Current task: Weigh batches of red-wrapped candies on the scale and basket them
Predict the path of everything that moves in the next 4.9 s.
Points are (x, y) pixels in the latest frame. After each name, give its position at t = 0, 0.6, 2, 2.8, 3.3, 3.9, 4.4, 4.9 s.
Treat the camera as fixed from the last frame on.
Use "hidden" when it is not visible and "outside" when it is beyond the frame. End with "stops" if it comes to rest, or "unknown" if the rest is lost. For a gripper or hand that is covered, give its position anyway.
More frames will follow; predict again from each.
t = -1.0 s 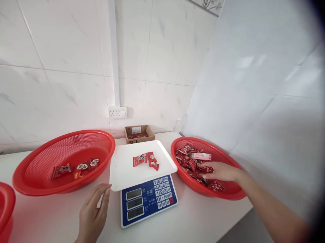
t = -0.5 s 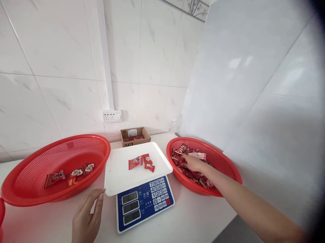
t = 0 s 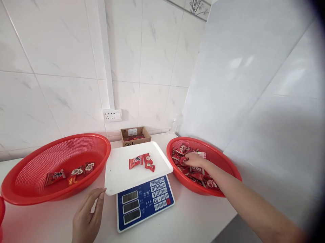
red-wrapped candy: hidden hidden hidden hidden hidden (189, 162) (165, 157) (143, 171)

